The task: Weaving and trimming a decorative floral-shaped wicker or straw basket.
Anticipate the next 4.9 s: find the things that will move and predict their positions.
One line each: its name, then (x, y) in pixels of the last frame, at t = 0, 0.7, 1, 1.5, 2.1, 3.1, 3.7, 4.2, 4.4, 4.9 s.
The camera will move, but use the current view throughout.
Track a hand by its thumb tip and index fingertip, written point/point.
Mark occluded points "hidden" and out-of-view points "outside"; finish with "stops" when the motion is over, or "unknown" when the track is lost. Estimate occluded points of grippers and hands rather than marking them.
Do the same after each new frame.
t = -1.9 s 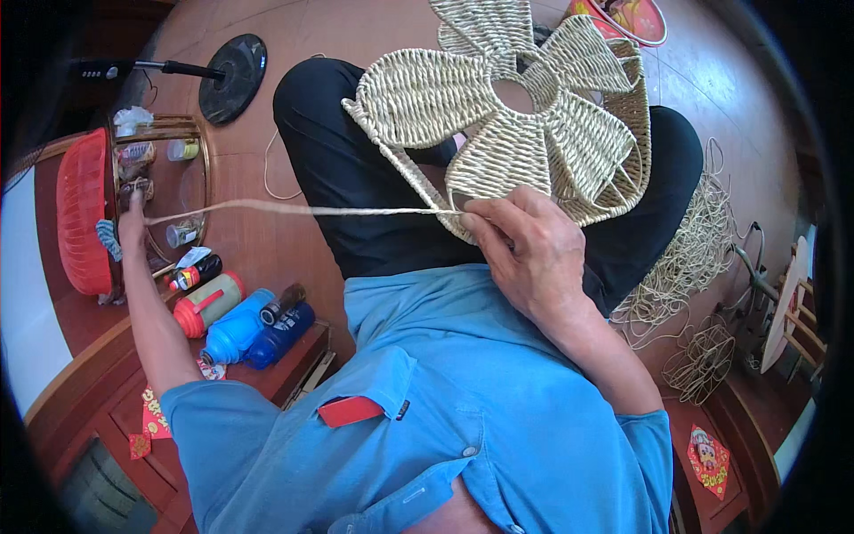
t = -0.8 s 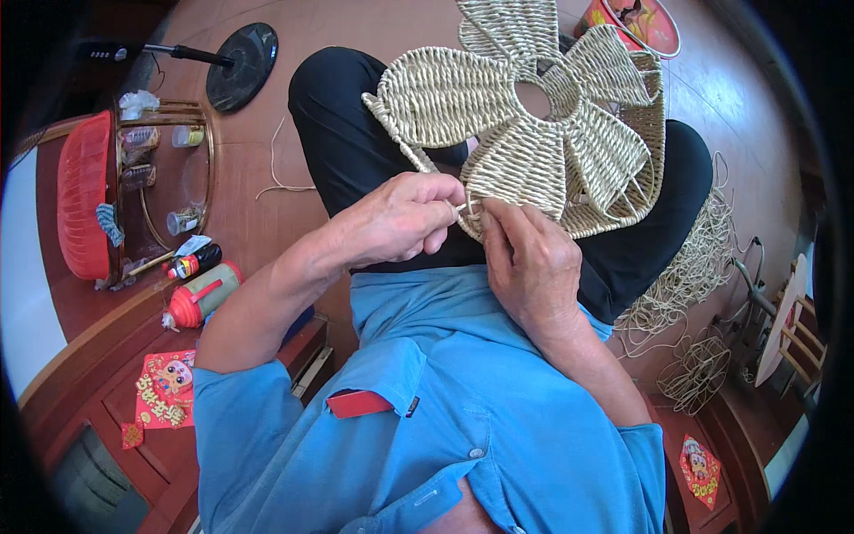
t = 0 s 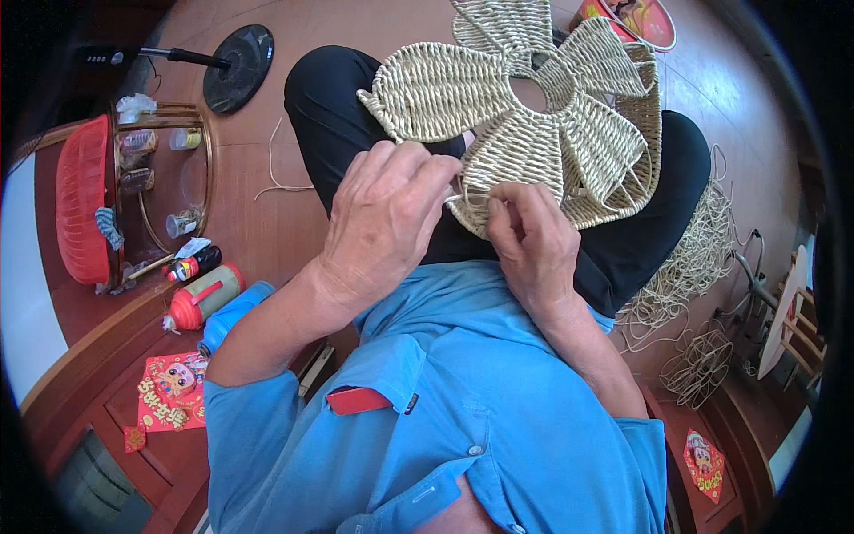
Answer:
straw weaving cord: (454, 198) (395, 200) (302, 188) (237, 180) (379, 152) (374, 164) (365, 169) (346, 183) (371, 182) (438, 204)
left hand: (446, 189)/(453, 170) (330, 211)/(291, 230) (131, 141)/(131, 191) unknown
right hand: (495, 202)/(500, 200) (473, 214)/(477, 207) (464, 208)/(475, 212) (465, 204)/(480, 217) (463, 204)/(484, 218) (495, 217)/(495, 205) (465, 206)/(470, 186) (471, 218)/(478, 202) (510, 238)/(514, 227) (702, 226)/(697, 212)

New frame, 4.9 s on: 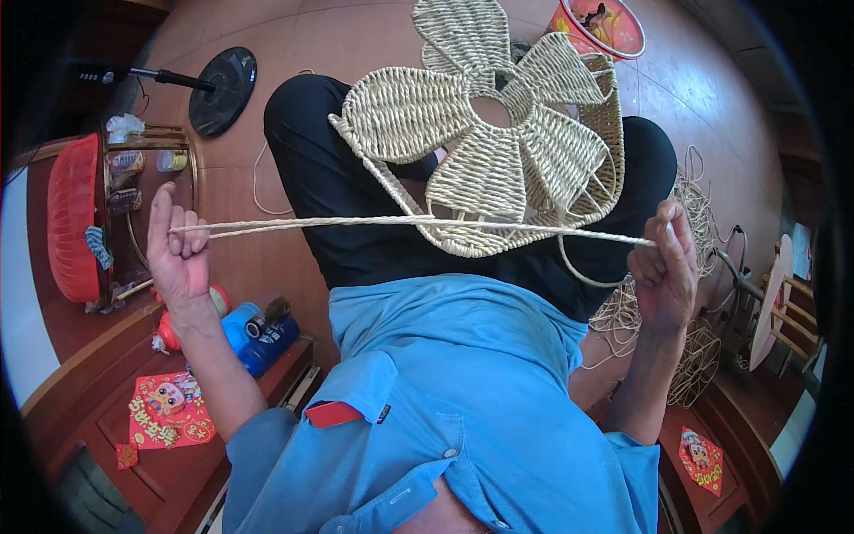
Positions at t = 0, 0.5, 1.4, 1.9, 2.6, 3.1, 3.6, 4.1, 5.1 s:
straw weaving cord: (400, 220) (375, 247) (449, 216) (464, 224) (365, 220) (407, 225) (527, 282) (593, 272) hidden
left hand: (159, 199)/(170, 178) (197, 156)/(196, 144) (415, 218)/(413, 211) (447, 225)/(431, 225) (515, 254)/(518, 241) (143, 161)/(156, 154) (416, 209)/(423, 203) (506, 247)/(504, 231) (515, 233)/(495, 231)
right hand: (668, 223)/(662, 211) (520, 274)/(508, 269) (510, 232)/(513, 223) (501, 232)/(502, 200) (524, 261)/(540, 187) (644, 241)/(647, 214) (674, 271)/(672, 257) (704, 262)/(700, 248) unknown

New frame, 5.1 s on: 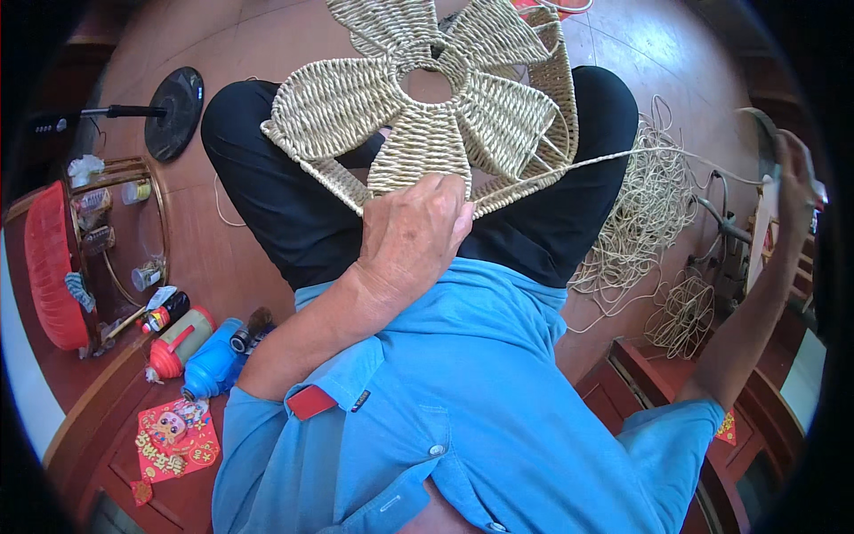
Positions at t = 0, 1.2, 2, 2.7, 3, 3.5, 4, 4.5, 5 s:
straw weaving cord: hidden (567, 194) (561, 191) (269, 189) (202, 136) (312, 164) (319, 171) (307, 175) (310, 181)
left hand: (469, 209)/(447, 210) (449, 218)/(459, 197) (449, 232)/(461, 214) (37, 185)/(49, 156) unknown

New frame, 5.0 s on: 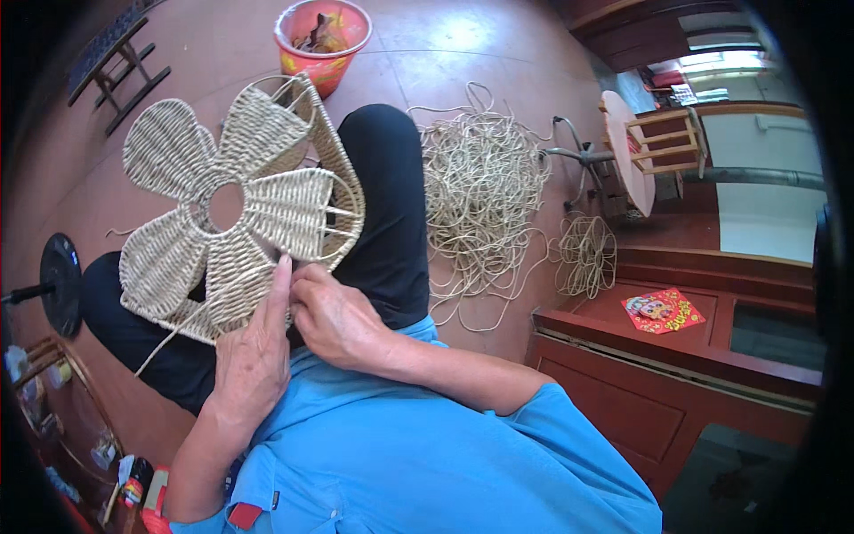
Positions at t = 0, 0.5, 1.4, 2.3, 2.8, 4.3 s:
straw weaving cord: (173, 334) (185, 352) (157, 332) (249, 298) (338, 226) (321, 298)
left hand: (273, 330)/(277, 258) (274, 326)/(288, 266) (253, 337)/(260, 317) (81, 367)/(85, 358) (175, 325)/(183, 324) (194, 322)/(200, 315)
right hand: (296, 304)/(297, 299) (292, 306)/(295, 299) (290, 312)/(296, 304) (389, 205)/(379, 203) (428, 164)/(432, 132) (338, 275)/(345, 272)

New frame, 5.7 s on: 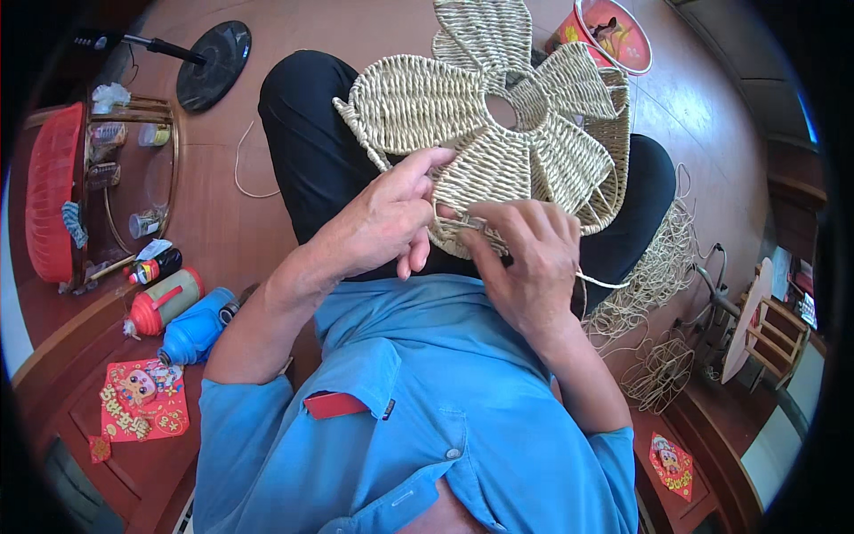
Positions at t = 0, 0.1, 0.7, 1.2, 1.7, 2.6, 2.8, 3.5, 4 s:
straw weaving cord: (598, 282) (590, 277) (509, 128) (285, 190) (260, 197) (335, 156) (335, 154) (322, 157) (321, 174)
left hand: (428, 213)/(447, 159) (431, 209)/(450, 155) (302, 175)/(301, 183) (168, 144)/(174, 150) (139, 159)/(151, 162) (396, 216)/(421, 153) (414, 217)/(431, 165) (431, 162)/(445, 174) (417, 180)/(441, 150)
right hand: (480, 231)/(486, 216) (457, 218)/(462, 210) (744, 169)/(726, 140) (522, 205)/(525, 201) (428, 224)/(447, 230) (430, 219)/(450, 227) (441, 233)/(457, 223) (452, 227)/(460, 220) (440, 236)/(430, 215)

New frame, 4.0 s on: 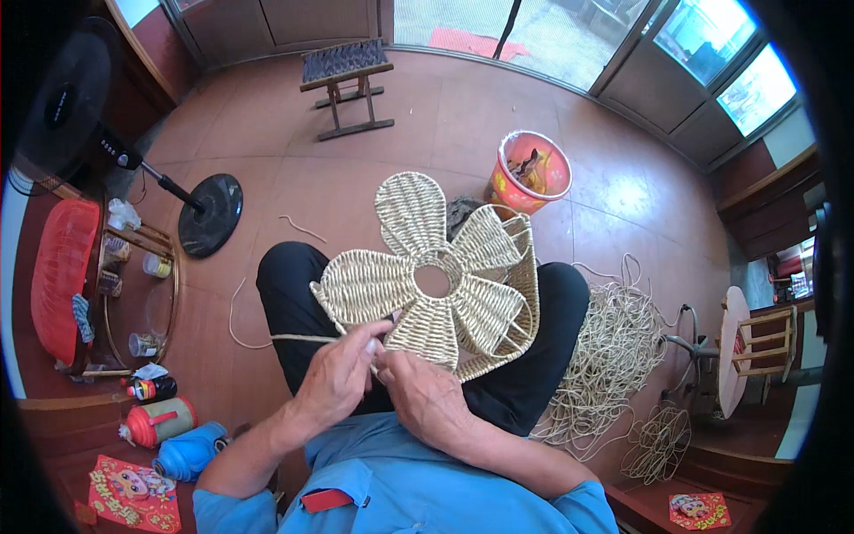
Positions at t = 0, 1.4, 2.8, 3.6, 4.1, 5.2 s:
straw weaving cord: (304, 338) (279, 291) (300, 245) (354, 374) (341, 398) (273, 371)
left hand: (370, 342)/(387, 319) (325, 340)/(324, 296) (383, 338)/(386, 322) (176, 302)/(193, 284) (314, 348)/(322, 331) (382, 365)/(384, 358)
right hand: (395, 381)/(385, 366) (385, 360)/(402, 370) (404, 376)/(402, 369) (544, 363)/(534, 363) (424, 410)/(417, 403) (457, 372)/(460, 338)

